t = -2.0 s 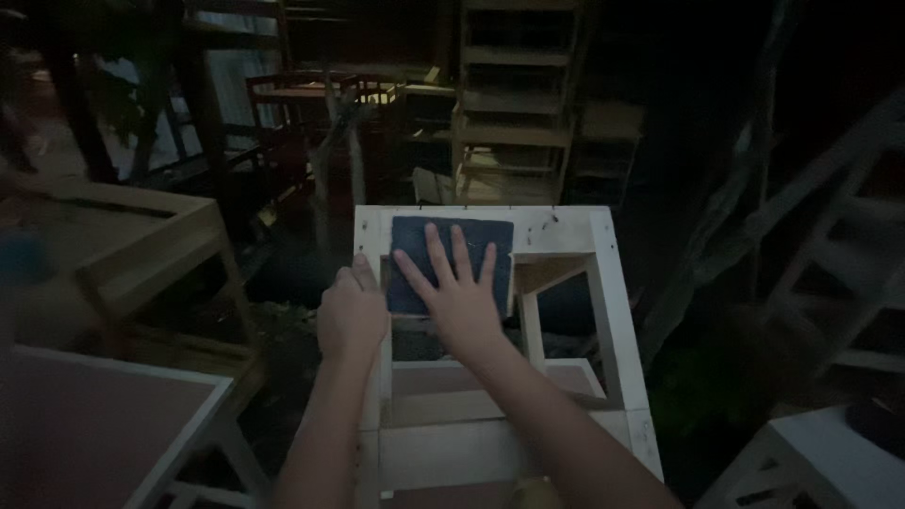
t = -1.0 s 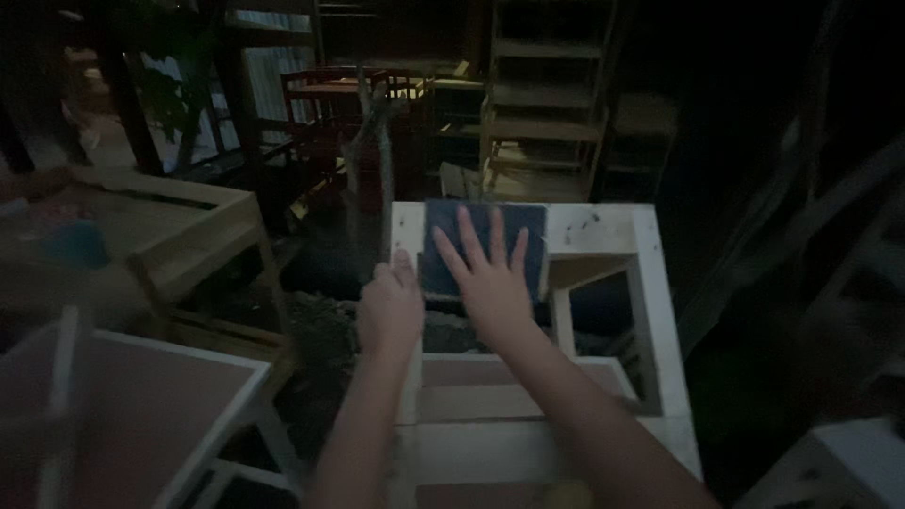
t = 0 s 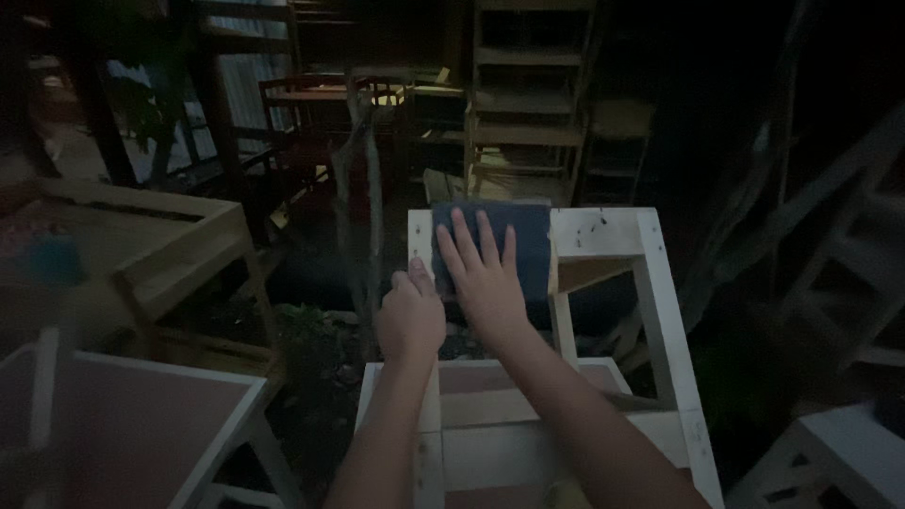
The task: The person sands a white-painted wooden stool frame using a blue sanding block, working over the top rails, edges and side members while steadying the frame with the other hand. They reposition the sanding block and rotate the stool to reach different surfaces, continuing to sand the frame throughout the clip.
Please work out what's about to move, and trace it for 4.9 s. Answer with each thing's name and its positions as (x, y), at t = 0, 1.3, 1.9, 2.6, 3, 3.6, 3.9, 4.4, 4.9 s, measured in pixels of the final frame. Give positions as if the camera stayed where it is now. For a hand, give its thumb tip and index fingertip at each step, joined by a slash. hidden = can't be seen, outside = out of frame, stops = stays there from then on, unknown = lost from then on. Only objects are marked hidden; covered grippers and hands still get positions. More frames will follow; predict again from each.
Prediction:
blue sanding block: (492, 252) (539, 254) (491, 255) (580, 252) (544, 248) (629, 248) (508, 249) (520, 247) (594, 247)
right hand: (460, 298)/(449, 235) (504, 309)/(474, 260) (452, 302)/(441, 236) (542, 281)/(530, 214) (517, 268)/(506, 222) (566, 270)/(598, 204) (498, 273)/(474, 225) (504, 271)/(490, 220) (557, 284)/(570, 210)

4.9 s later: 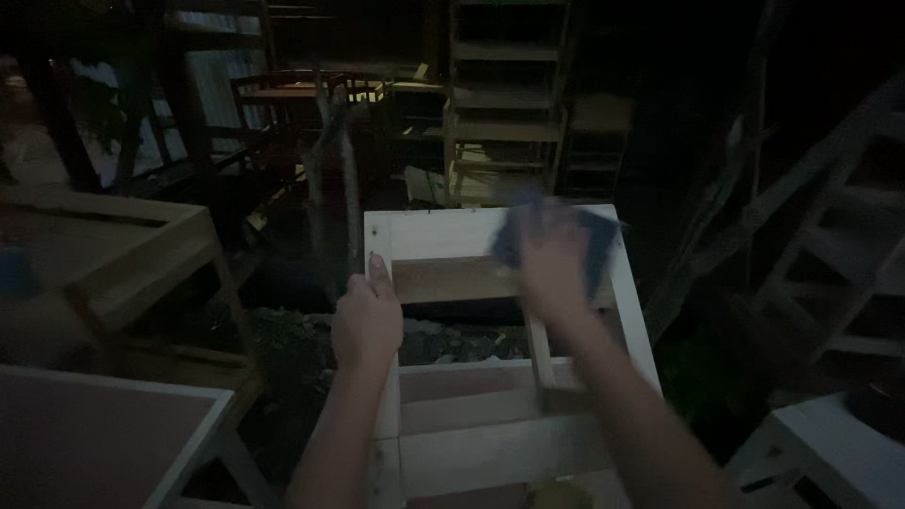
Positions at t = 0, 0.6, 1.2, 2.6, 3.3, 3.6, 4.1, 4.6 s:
blue sanding block: (554, 247) (575, 229) (628, 315) (629, 331) (632, 294) (642, 330) (637, 304) (625, 274)
white wooden stool frame: (512, 370) (504, 369) (504, 369) (494, 364) (497, 370) (500, 374) (502, 373) (508, 373)
left hand: (376, 260)/(377, 293) (375, 262)/(369, 291) (389, 260)/(370, 294) (380, 259)/(361, 293) (381, 261)/(358, 294) (382, 261)/(356, 293) (382, 260)/(358, 290) (380, 258)/(367, 298)
right hand: (520, 285)/(531, 212) (527, 268)/(540, 192) (594, 345)/(603, 280) (576, 336)/(593, 281) (571, 313)/(580, 266) (585, 347)/(590, 299) (581, 317)/(592, 272) (563, 252)/(580, 224)

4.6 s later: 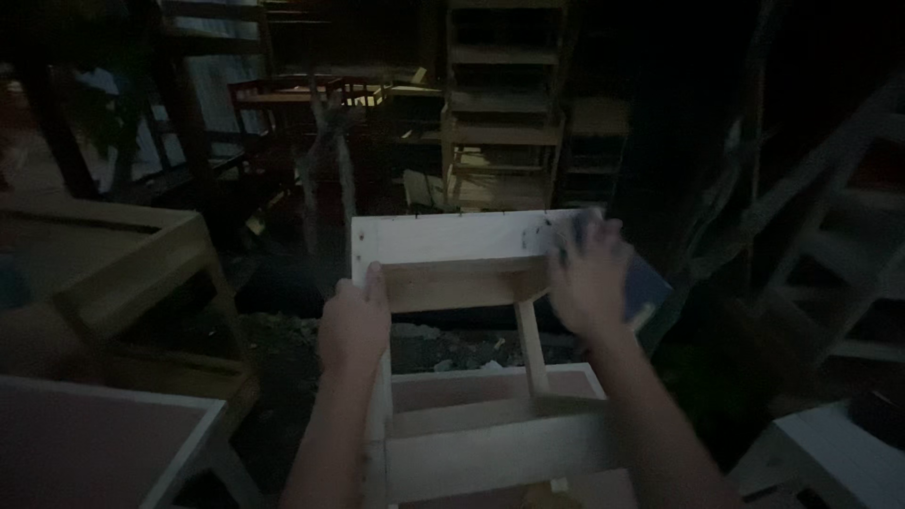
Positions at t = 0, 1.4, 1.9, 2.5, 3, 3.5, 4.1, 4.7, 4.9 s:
blue sanding block: (611, 277) (567, 222) (454, 256) (410, 258) (397, 238) (433, 272) (314, 246) (397, 239) (356, 243)
white wooden stool frame: (498, 373) (504, 372) (502, 385) (482, 384) (472, 376) (457, 373) stops
left hand: (374, 265)/(363, 303) (372, 275)/(376, 310) (415, 295)/(384, 220) (414, 304)/(409, 279) (450, 290)/(437, 224) (472, 282)/(465, 228) (384, 235)/(341, 207) (441, 251)/(408, 209) (430, 246)/(392, 206)
right hand: (552, 257)/(568, 230) (494, 212)/(516, 210) (433, 313)/(409, 243) (520, 219)/(528, 238) (502, 217)/(508, 232) (494, 230)/(495, 232) (493, 234)/(497, 230) (488, 236)/(493, 224) (493, 233)/(501, 227)

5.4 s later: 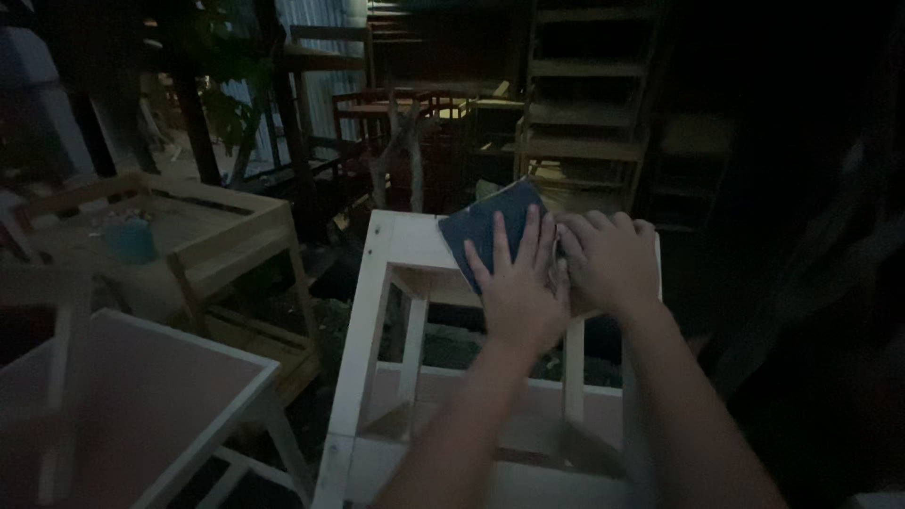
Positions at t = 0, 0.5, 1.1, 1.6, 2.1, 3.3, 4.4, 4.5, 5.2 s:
blue sanding block: (498, 238) (358, 283) (392, 290) (389, 282) (402, 344) (378, 346) (387, 349) (387, 348) (382, 339)
white wooden stool frame: (498, 382) (511, 378) (539, 372) (540, 380) (539, 384) (535, 393) stops
left hand: (547, 262)/(528, 209) (421, 293)/(400, 254) (438, 303)/(426, 263) (437, 312)/(430, 267) (439, 388)/(440, 347) (441, 359)/(419, 305) (436, 368)/(426, 309) (436, 374)/(425, 310) (440, 367)/(427, 306)
right hand: (562, 237)/(563, 216) (527, 233)/(545, 223) (502, 225)/(529, 225) (482, 232)/(511, 233) (482, 230)/(516, 229) (483, 237)/(517, 236) stops

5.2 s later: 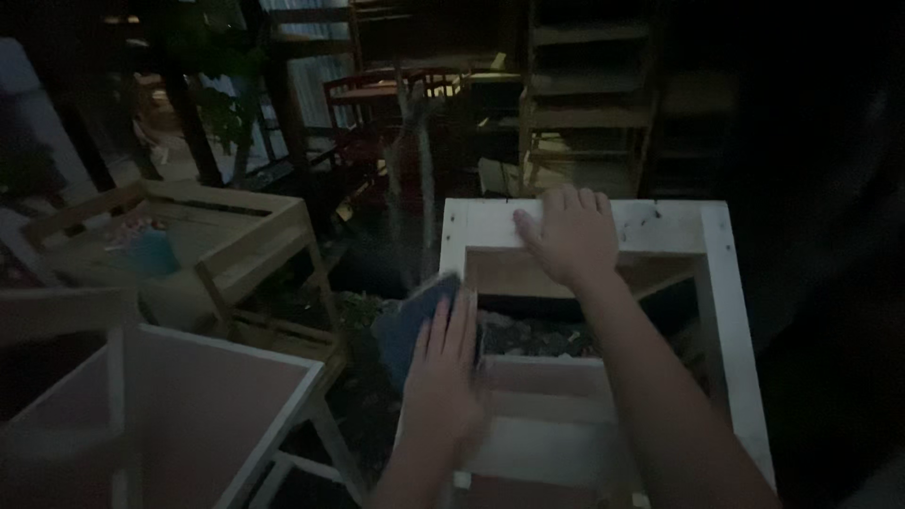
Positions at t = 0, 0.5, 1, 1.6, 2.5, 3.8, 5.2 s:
blue sanding block: (424, 331) (421, 339) (422, 287) (418, 331) (418, 344) (418, 325) (438, 255)
white wooden stool frame: (591, 370) (584, 366) (584, 366) (580, 362) (577, 358) (570, 365) (569, 359)
left hand: (487, 354)/(466, 293) (477, 357)/(462, 291) (471, 317)/(452, 265) (474, 350)/(456, 297) (472, 361)/(459, 320) (461, 359)/(447, 305) (454, 268)/(420, 223)
right hand: (518, 218)/(551, 207) (515, 216)/(548, 209) (511, 215)/(545, 206) (511, 214)/(546, 208) (510, 212)/(545, 205) (506, 211)/(539, 200) (491, 215)/(532, 213)

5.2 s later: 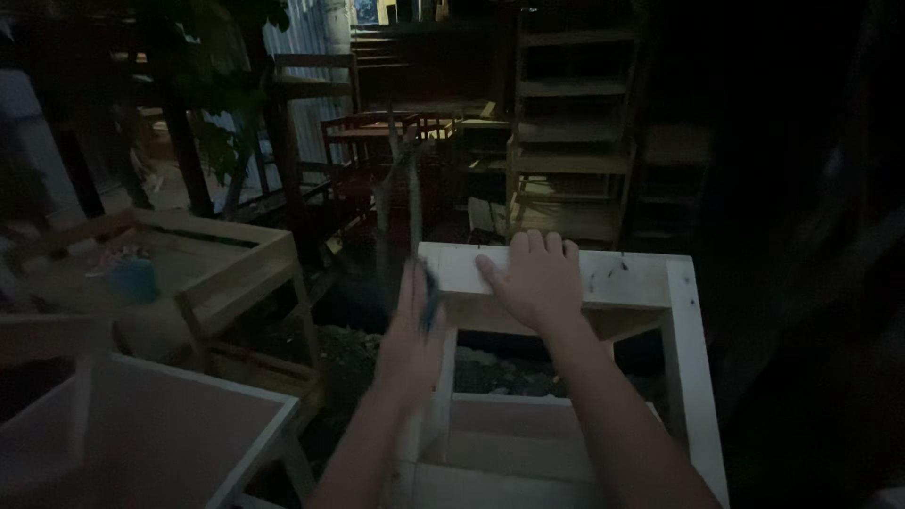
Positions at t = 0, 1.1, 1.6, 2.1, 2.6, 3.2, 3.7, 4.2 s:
blue sanding block: (427, 297) (420, 262) (403, 340) (425, 327) (410, 332) (409, 301) (415, 311) (417, 351)
left hand: (442, 311)/(411, 264) (465, 277)/(443, 235) (446, 378)/(422, 325) (464, 373)/(469, 315) (470, 337)/(425, 284) (422, 318)/(394, 270) (454, 347)/(418, 287) (462, 375)/(437, 309)
right hand: (480, 259)/(520, 259) (497, 260)/(530, 260) (496, 251)/(524, 247) stops

